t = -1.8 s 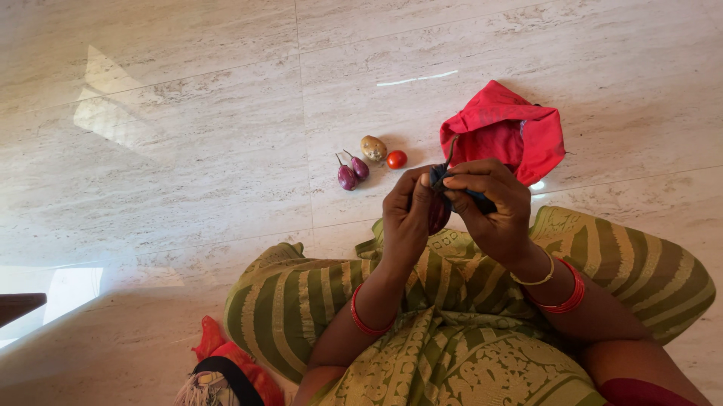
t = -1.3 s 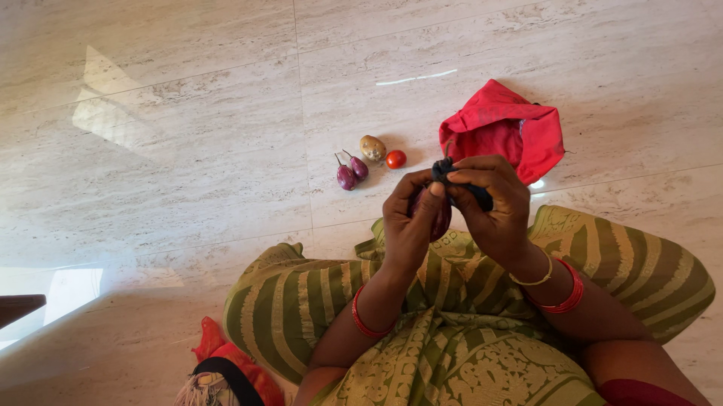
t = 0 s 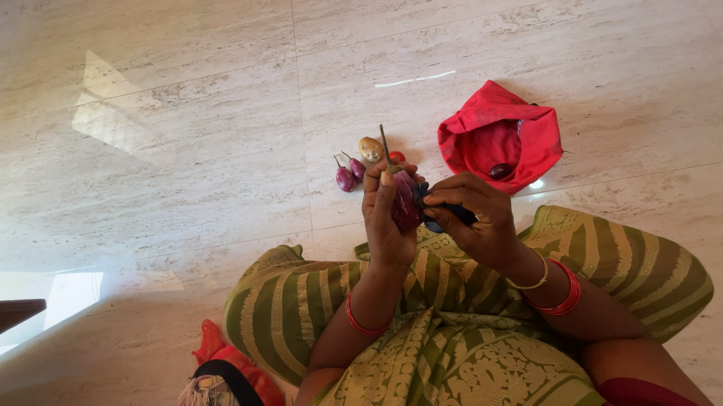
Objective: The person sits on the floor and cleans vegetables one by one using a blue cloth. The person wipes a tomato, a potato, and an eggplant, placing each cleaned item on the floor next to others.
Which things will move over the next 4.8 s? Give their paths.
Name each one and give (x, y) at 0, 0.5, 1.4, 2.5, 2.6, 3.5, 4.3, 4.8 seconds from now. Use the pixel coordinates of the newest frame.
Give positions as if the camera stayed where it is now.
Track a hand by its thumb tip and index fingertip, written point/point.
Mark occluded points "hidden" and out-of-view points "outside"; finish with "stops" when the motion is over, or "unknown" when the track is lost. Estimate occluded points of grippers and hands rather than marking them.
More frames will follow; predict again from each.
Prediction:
purple eggplant with long stem: (403, 200) (430, 207) (384, 200) (430, 197) (432, 199) (428, 197) (388, 194) (406, 192)
dark blue cloth: (441, 210) (465, 186) (427, 213) (454, 189) (456, 189) (463, 184) (430, 217) (444, 204)
left hand: (382, 176)/(390, 161) (449, 197)/(447, 170) (362, 179)/(359, 170) (415, 180)/(427, 163) (417, 180)/(432, 164) (442, 188)/(443, 173) (362, 181)/(373, 165) (378, 176)/(397, 166)
right hand: (427, 211)/(430, 200) (451, 189)/(457, 178) (420, 220)/(414, 209) (448, 188)/(448, 182) (451, 188)/(451, 182) (455, 185)/(462, 175) (420, 221)/(418, 214) (432, 206)/(434, 198)

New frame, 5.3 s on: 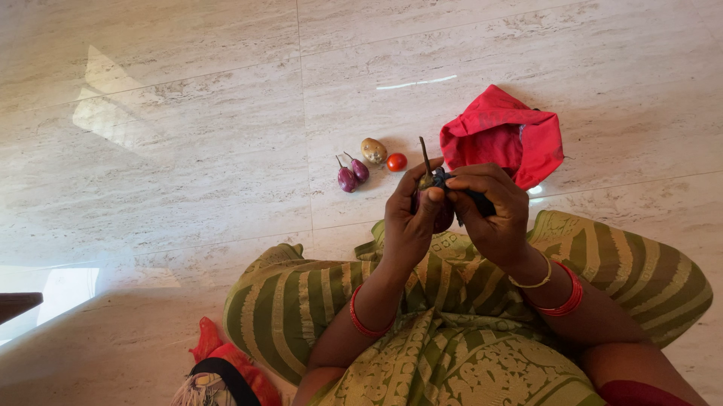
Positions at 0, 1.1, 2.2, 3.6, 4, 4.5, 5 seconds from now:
purple eggplant with long stem: (436, 208) (397, 199) (396, 193) (386, 194) (386, 198) (404, 199) (422, 214)
dark blue cloth: (456, 189) (431, 214) (441, 210) (431, 217) (431, 223) (443, 212) (455, 209)
left hand: (434, 188)/(438, 161) (379, 180)/(385, 163) (367, 176)/(381, 161) (391, 179)/(378, 166) (364, 178)/(364, 168) (379, 176)/(394, 169) (419, 185)/(420, 177)
right hand: (451, 191)/(453, 181) (427, 216)/(420, 208) (430, 207)/(427, 201) (426, 220)/(421, 212) (420, 227)/(414, 219) (431, 212)/(432, 202) (437, 207)/(438, 192)

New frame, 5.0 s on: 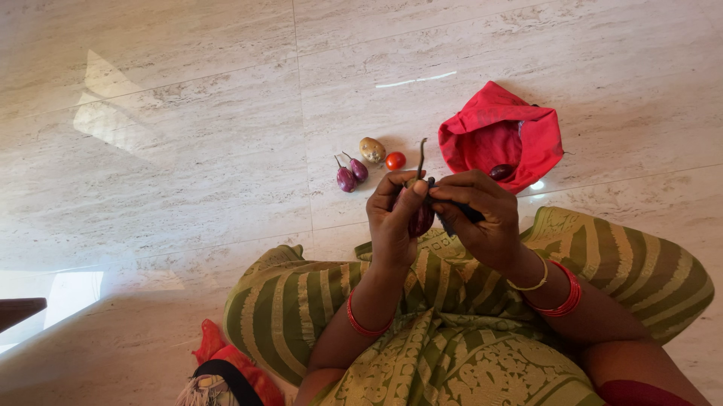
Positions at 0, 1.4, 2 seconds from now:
purple eggplant with long stem: (419, 213) (403, 196) (403, 202)
dark blue cloth: (452, 208) (434, 201) (426, 206)
left hand: (415, 185)/(416, 177) (407, 175)/(407, 170) (390, 173)/(405, 174)

